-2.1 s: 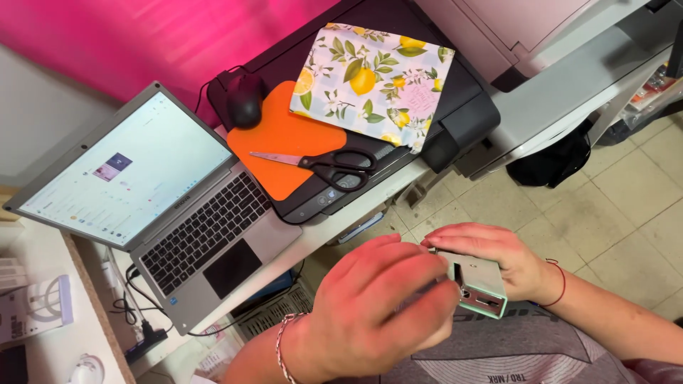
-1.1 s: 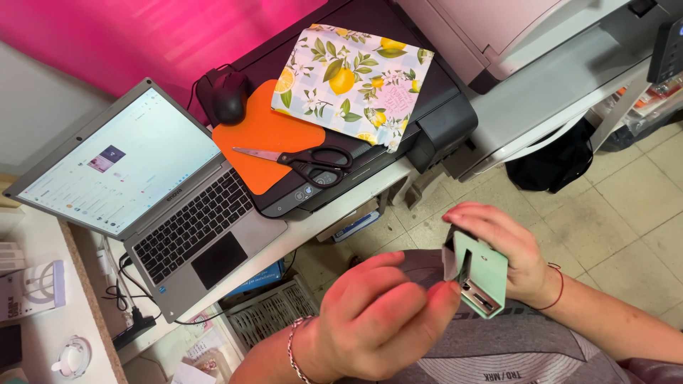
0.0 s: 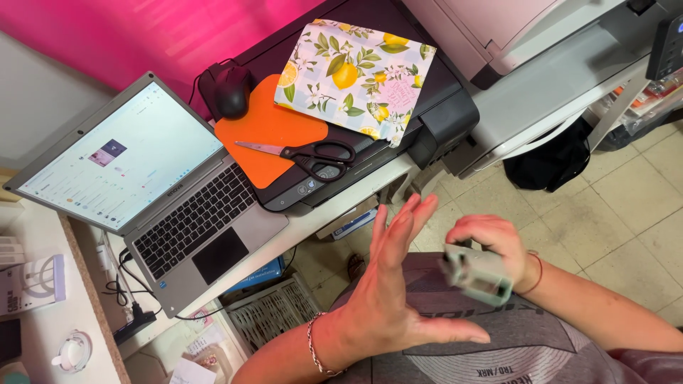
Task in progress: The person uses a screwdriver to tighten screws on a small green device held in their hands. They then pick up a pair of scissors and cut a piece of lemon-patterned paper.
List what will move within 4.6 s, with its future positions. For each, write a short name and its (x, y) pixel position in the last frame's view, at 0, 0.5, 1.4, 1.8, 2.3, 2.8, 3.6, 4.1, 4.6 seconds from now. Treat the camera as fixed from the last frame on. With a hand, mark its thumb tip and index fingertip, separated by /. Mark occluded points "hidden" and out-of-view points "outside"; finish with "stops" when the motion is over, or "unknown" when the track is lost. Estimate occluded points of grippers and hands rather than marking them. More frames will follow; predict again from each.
mint green stapler: (477, 274) (478, 278) (489, 283) (482, 285) (467, 275) (482, 287) (467, 290) (438, 268) (451, 274)
left hand: (478, 342)/(416, 217) (452, 289)/(455, 254) (456, 301)/(468, 270) (455, 306)/(466, 296) (447, 288)/(446, 286) (455, 300)/(455, 267) (460, 314)/(458, 266) (442, 289)/(441, 253) (448, 290)/(437, 253)
right hand: (461, 275)/(447, 245) (446, 261)/(426, 243) (462, 270)/(434, 244) (462, 282)/(431, 246) (458, 279)/(433, 242) (458, 293)/(428, 250) (456, 307)/(426, 260) (436, 288)/(409, 254) (421, 285)/(409, 259)

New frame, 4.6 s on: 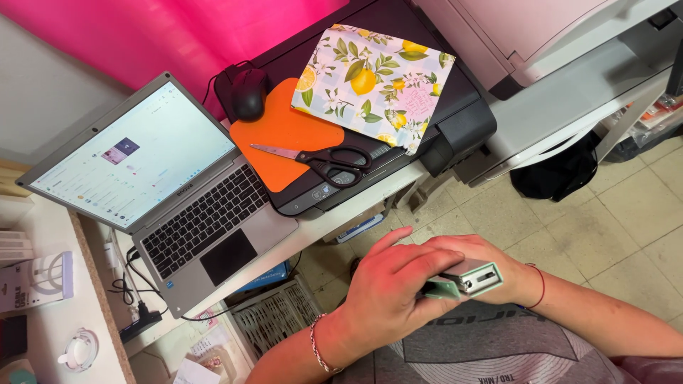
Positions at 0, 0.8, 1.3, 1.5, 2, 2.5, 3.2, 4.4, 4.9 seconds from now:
mint green stapler: (465, 281) (403, 271) (324, 267) (324, 263) (356, 255) (382, 251) (401, 263) (409, 267) (408, 266)
black-handled scissors: (313, 158) (313, 158) (307, 153) (306, 152) (424, 235) (499, 222) (514, 183) (483, 196) (482, 208)
left hand: (464, 297)/(454, 258) (430, 314)/(443, 259) (351, 268)/(330, 235) (345, 264)/(327, 231) (371, 266)/(353, 220) (395, 267)/(377, 215) (411, 275)/(396, 236) (434, 286)/(408, 237) (429, 286)/(405, 239)
right hand: (433, 290)/(420, 264) (417, 298)/(406, 284) (311, 166)/(311, 147) (316, 161)/(313, 149) (432, 249)/(409, 233) (442, 240)/(436, 231) (413, 287)/(466, 241) (432, 301)/(461, 241) (434, 296)/(466, 245)

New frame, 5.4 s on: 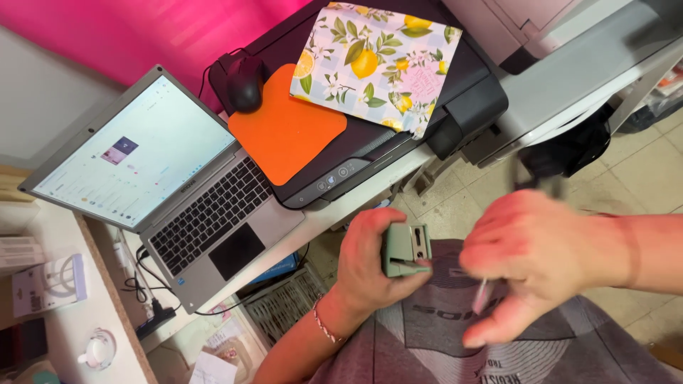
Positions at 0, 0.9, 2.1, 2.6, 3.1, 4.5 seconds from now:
mint green stapler: (406, 250) (436, 254) (436, 258) (437, 262) (438, 267) (427, 249)
black-handled scissors: (514, 229) (564, 163) (535, 195) (558, 218) (573, 230) (541, 204)
left hand: (430, 258)/(404, 219) (455, 272)/(424, 225) (457, 277)/(422, 226) (461, 270)/(422, 229) (448, 269)/(416, 235) (444, 259)/(406, 223)
right hand: (468, 341)/(502, 272) (456, 293)/(507, 226) (465, 308)/(503, 250) (478, 284)/(479, 250) (494, 282)/(483, 253) (462, 274)/(468, 250)

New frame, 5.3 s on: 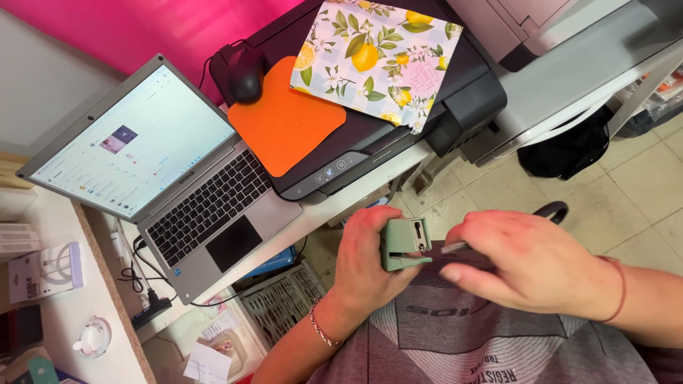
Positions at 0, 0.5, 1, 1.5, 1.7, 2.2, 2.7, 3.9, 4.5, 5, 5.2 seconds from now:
mint green stapler: (404, 243) (406, 251) (406, 260) (403, 266) (400, 269) (407, 282) (390, 242) (358, 235) (356, 234) (368, 229) (373, 228)
black-handled scissors: (507, 230) (476, 243) (477, 247) (474, 247) (470, 250) (473, 286) (462, 237) (529, 224) (506, 223) (483, 216) (494, 216)
left hand: (423, 250)/(399, 217) (403, 228)/(382, 222) (394, 226)/(396, 226) (388, 233)/(396, 235) (386, 235)/(396, 242) (389, 234)/(383, 234) (398, 223)/(377, 210) (372, 200)/(377, 217) (374, 197)/(372, 215) (376, 202)/(360, 209) (376, 199)/(362, 207)
right hand: (449, 273)/(455, 250) (433, 293)/(457, 264) (428, 302)/(460, 278) (427, 310)/(456, 283) (431, 321)/(453, 285) (508, 346)/(493, 317) (414, 287)/(454, 261) (415, 260)/(464, 241) (412, 256)/(461, 237) (417, 274)/(462, 251) (405, 261)/(458, 237)

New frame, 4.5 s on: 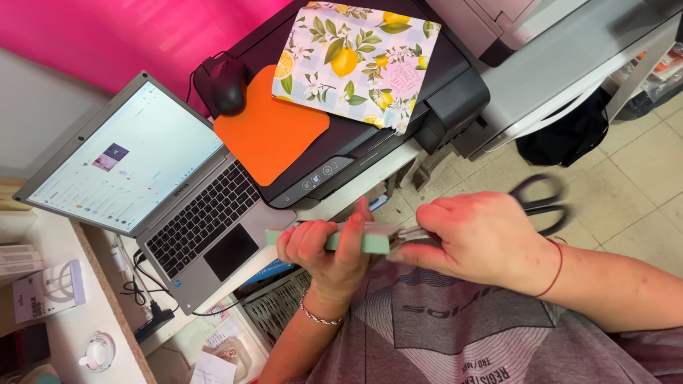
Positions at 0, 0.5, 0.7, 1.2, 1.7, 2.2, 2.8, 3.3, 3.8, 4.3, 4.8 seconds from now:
mint green stapler: (341, 237) (354, 231) (358, 230) (334, 233) (358, 232) (343, 233) (376, 237) (357, 225) (383, 223) (411, 231) (412, 203)
black-handled scissors: (491, 219) (465, 213) (477, 213) (471, 217) (476, 228) (442, 224) (434, 217) (442, 209) (472, 227) (456, 244) (488, 220)
left hand: (358, 199)/(355, 218) (361, 204)/(344, 212) (361, 201)/(346, 210) (347, 199)/(355, 214) (366, 203)/(348, 208) (357, 202)/(359, 211) (386, 210)/(378, 216) (367, 201)/(368, 202) (416, 250)/(403, 213) (418, 250)/(418, 187) (317, 173)/(387, 137)
right hand: (400, 255)/(448, 234) (402, 275)/(447, 249) (391, 262)/(442, 235) (389, 251)/(433, 235) (448, 224)/(464, 252) (407, 238)/(404, 227) (400, 223)/(388, 221) (412, 232)/(406, 223) (440, 251)/(431, 226) (441, 251)/(449, 243) (441, 236)/(452, 219)

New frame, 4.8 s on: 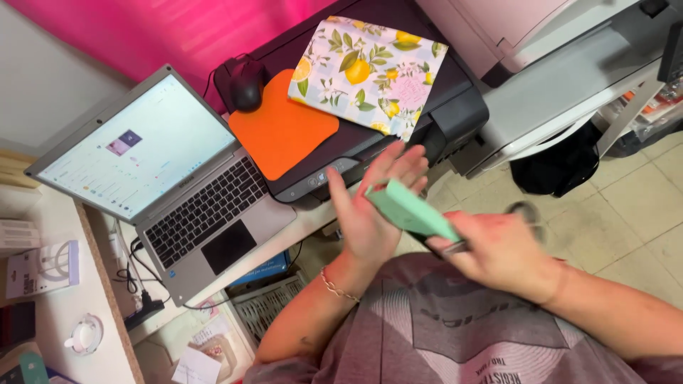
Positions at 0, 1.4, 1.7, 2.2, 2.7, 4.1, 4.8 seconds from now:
mint green stapler: (414, 213) (431, 227) (426, 216) (425, 218) (424, 220) (418, 220) (417, 226)
black-handled scissors: (486, 235) (527, 251) (571, 241) (567, 218) (566, 191) (568, 158) (570, 149)
left hand: (328, 174)/(397, 147) (447, 225)/(432, 192) (422, 227)/(418, 188) (424, 238)/(414, 194) (420, 240)/(411, 196) (439, 235)/(412, 197) (439, 239)/(411, 202)
right hand: (440, 248)/(452, 232) (471, 256)/(467, 234) (457, 253)/(484, 217) (431, 240)/(493, 228) (428, 246)/(490, 222) (427, 244)/(491, 208) (424, 256)/(488, 207)

